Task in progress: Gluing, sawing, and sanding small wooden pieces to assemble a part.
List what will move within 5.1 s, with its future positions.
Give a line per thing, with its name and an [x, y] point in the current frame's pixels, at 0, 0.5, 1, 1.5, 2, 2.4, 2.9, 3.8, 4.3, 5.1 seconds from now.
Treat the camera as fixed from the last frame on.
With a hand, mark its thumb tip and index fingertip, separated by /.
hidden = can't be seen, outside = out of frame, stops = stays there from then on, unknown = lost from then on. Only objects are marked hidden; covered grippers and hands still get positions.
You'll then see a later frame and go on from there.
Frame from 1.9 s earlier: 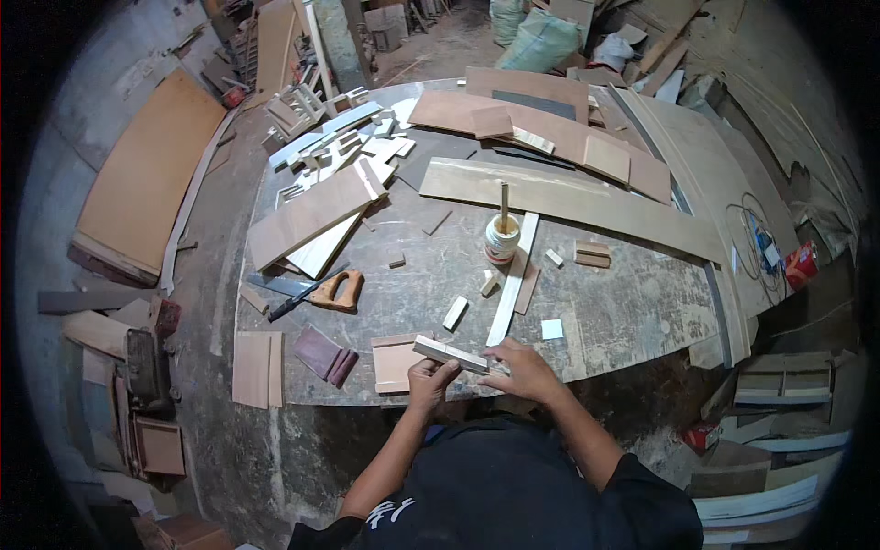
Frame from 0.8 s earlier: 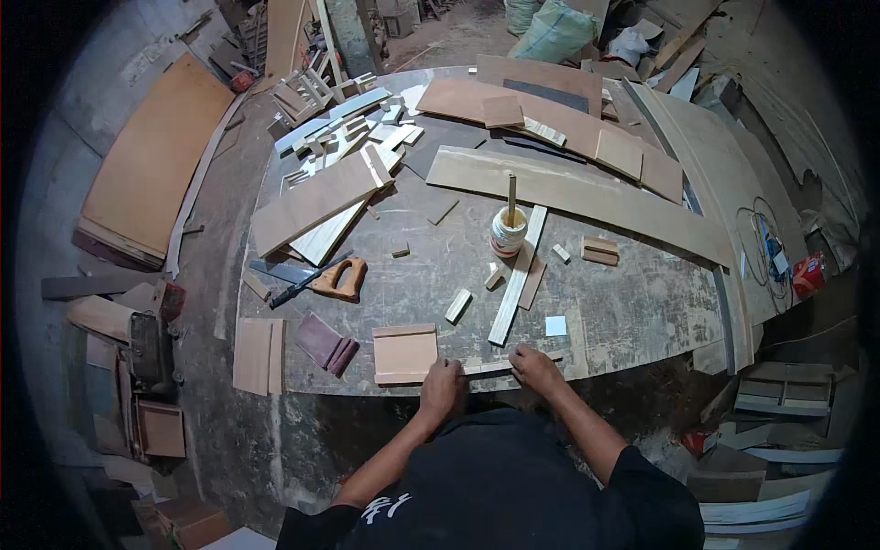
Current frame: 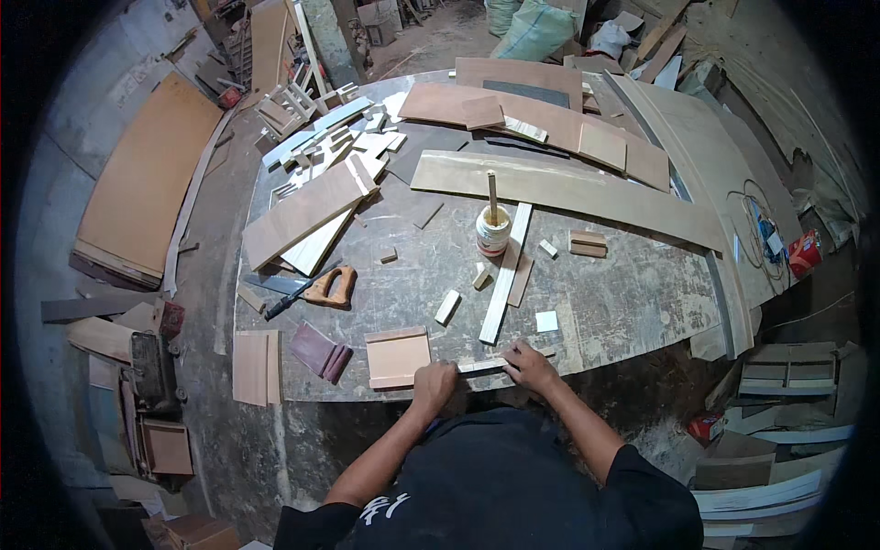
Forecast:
short wooden block: [478, 364] [479, 364] [480, 364] [488, 363] [488, 362] [488, 362] [491, 363] [489, 364] [487, 362] [480, 343]
pencil: hidden hidden hidden hidden [529, 349] [521, 361] hidden hidden [502, 371] [532, 372]
left hand: [453, 374]/[447, 379] [452, 376]/[450, 372] [455, 377]/[457, 360] [483, 386]/[489, 366] [482, 384]/[488, 365] [480, 381]/[488, 364] [482, 379]/[488, 366] [482, 377]/[488, 367] [483, 376]/[488, 366] [475, 352]/[479, 348]
right hand: [505, 370]/[504, 356] [506, 369]/[505, 357] [506, 369]/[505, 358] [506, 367]/[506, 358] [528, 339]/[526, 352] [513, 359]/[515, 359] [510, 365]/[512, 361] [509, 368]/[513, 369] [509, 377]/[514, 377] [527, 372]/[533, 369]

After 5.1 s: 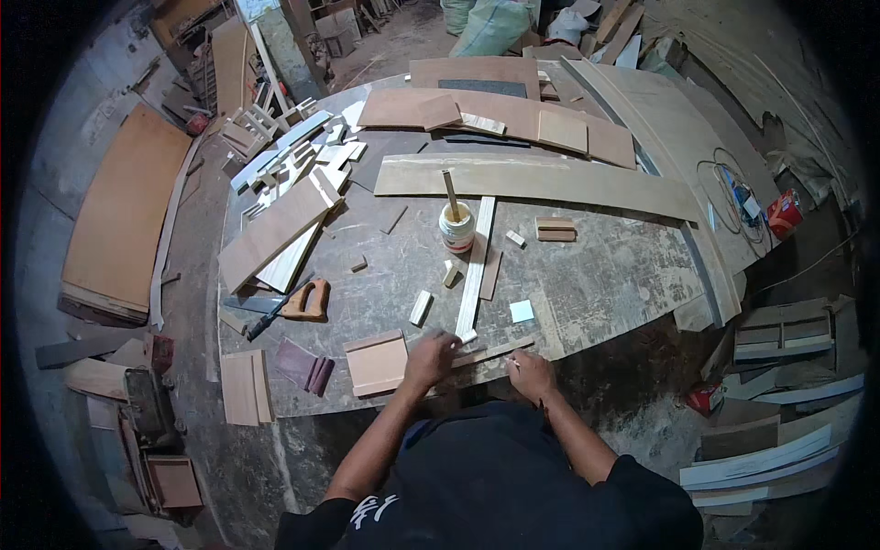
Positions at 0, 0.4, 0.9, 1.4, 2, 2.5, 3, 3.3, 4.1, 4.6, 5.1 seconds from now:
short wooden block: [458, 340] [453, 330] [470, 314] stops
long thin wooden strip: [485, 353] [485, 353] [486, 352] [475, 341] [418, 328] [416, 332] [409, 336] [404, 336] [388, 340] [366, 363] [345, 379]
pencil: [514, 363] [513, 363] [504, 360] [521, 336] [514, 336] [508, 333] [510, 337] [509, 337] [469, 339] [447, 345] [437, 356]
left hand: [454, 349]/[457, 345] [457, 342]/[456, 324] [462, 369]/[463, 358] [440, 355]/[440, 346] [425, 354]/[426, 342] [428, 356]/[431, 342] [419, 354]/[424, 346] [425, 357]/[421, 349] [422, 366]/[413, 359] [397, 380]/[393, 380] [375, 396]/[370, 394]
right hand: [509, 364]/[515, 360] [505, 362]/[514, 359] [502, 362]/[508, 361] [523, 333]/[525, 338] [505, 344]/[522, 335] [496, 343]/[512, 336] [498, 342]/[510, 341] [497, 342]/[507, 342] [463, 344]/[476, 344] [449, 348]/[452, 342] [428, 359]/[424, 339]

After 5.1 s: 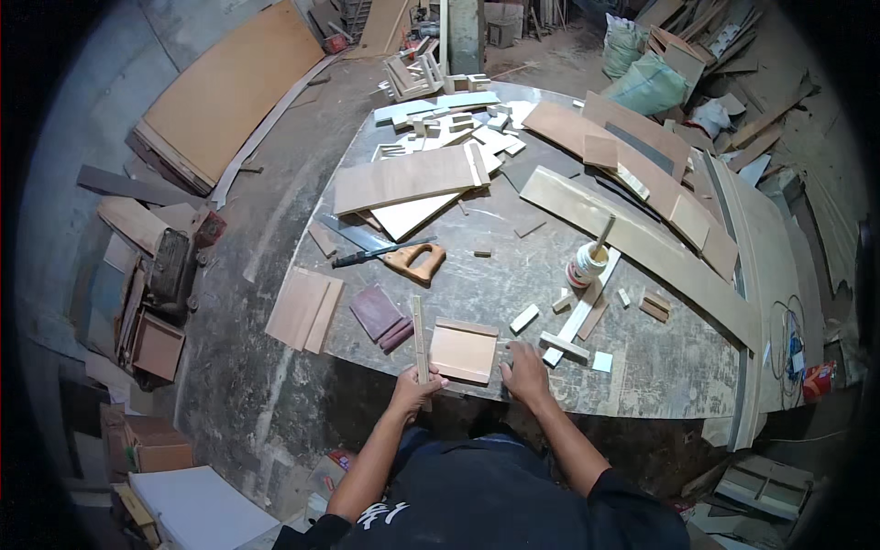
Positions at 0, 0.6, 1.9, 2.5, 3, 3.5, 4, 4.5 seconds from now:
long thin wooden strip: [421, 349] [371, 327] [313, 412] [216, 372] [247, 333] [252, 284] [286, 264] [304, 301]
small saw with dark handle: [374, 253] [374, 253] [374, 253] [374, 253] [374, 253] [379, 258] [371, 263] [291, 369]
pencil: [516, 368] [500, 377] stops
left hand: [445, 379]/[439, 374] [368, 356]/[367, 349] [299, 428]/[303, 420] [210, 388]/[212, 385] [235, 346]/[238, 340] [238, 296]/[241, 291] [271, 258]/[279, 252] [303, 279]/[310, 283]
right hand: [505, 366]/[511, 346] [438, 379]/[438, 362] [352, 476]/[357, 468] [278, 390]/[296, 377] [304, 363]/[314, 357] [370, 266]/[383, 278] [363, 285]/[367, 294] [287, 367]/[284, 370]

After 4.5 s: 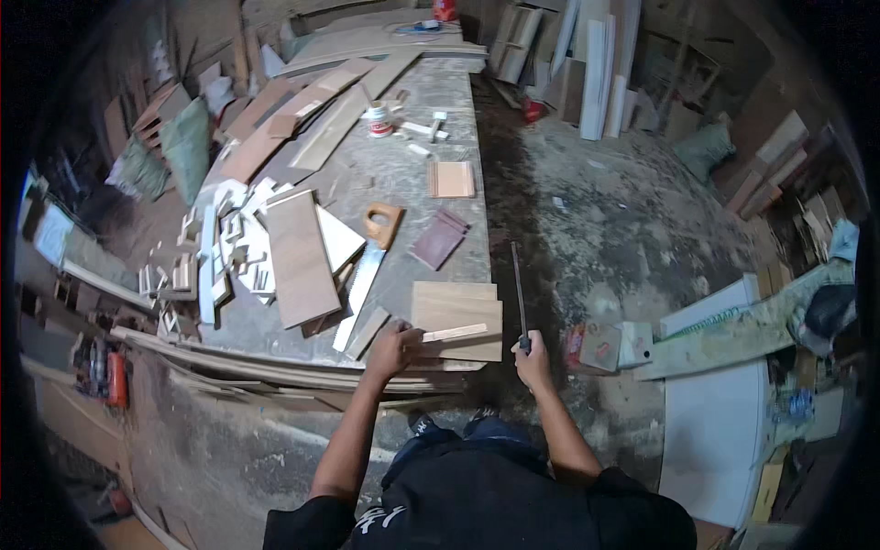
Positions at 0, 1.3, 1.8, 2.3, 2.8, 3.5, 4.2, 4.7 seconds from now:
long thin wooden strip: [443, 334] [506, 325] stops
small saw with dark handle: [521, 305] [511, 329] [507, 331] stops
left hand: [418, 347]/[420, 335] [493, 333]/[494, 320] stops
right hand: [520, 344]/[524, 343] [507, 370]/[515, 341] [502, 368]/[509, 341] [501, 367]/[508, 344] [499, 366]/[509, 342] [495, 369]/[507, 342] [502, 364]/[508, 341] [492, 366]/[504, 339]

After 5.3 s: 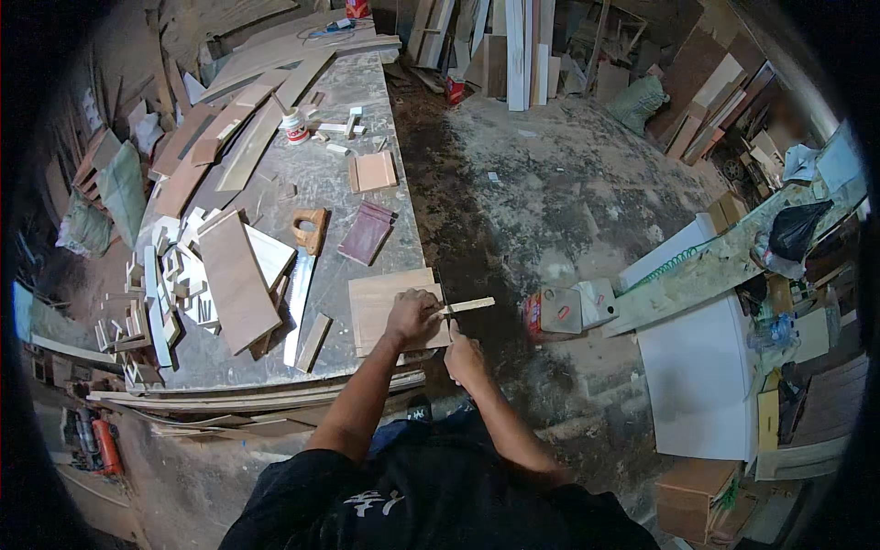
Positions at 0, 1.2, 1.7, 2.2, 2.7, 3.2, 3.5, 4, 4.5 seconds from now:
small saw with dark handle: [447, 311] [457, 332] [458, 325] [479, 309] [502, 353] [456, 305] [452, 299] [446, 315] [445, 316]
left hand: [439, 316]/[438, 308] [436, 317]/[434, 305] [431, 293]/[422, 281] [425, 291]/[413, 274] [429, 301]/[414, 276] [434, 299]/[418, 273] stops
right hand: [453, 344]/[452, 320] [446, 311]/[452, 312] [445, 308]/[452, 308] [444, 316]/[451, 318] [490, 356]/[487, 362] [457, 339]/[465, 328] [457, 342]/[462, 320] [450, 348]/[451, 321] [451, 353]/[452, 326]

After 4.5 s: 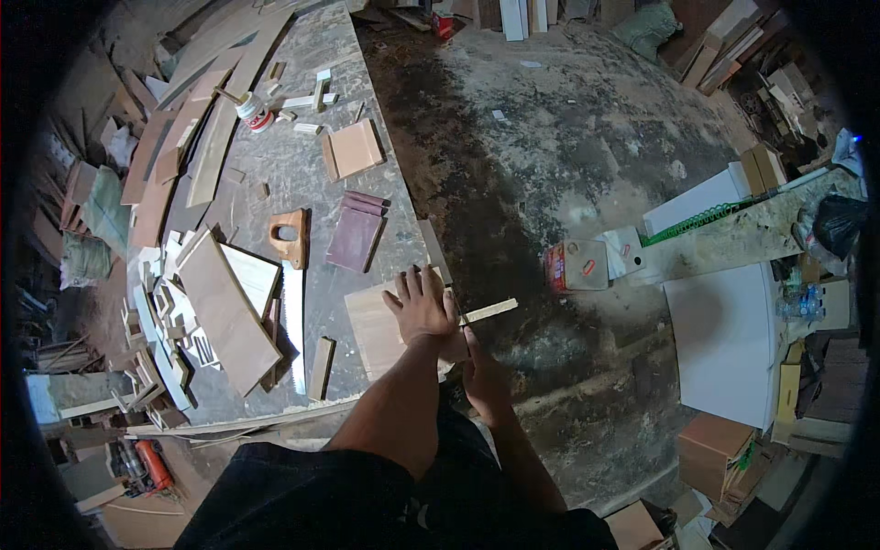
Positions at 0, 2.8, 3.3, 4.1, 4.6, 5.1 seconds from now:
long thin wooden strip: [467, 318] [468, 296] [466, 299] [475, 300] [467, 303] [461, 307]
small saw with dark handle: [461, 320] hidden hidden [533, 286] [519, 261] [511, 273]

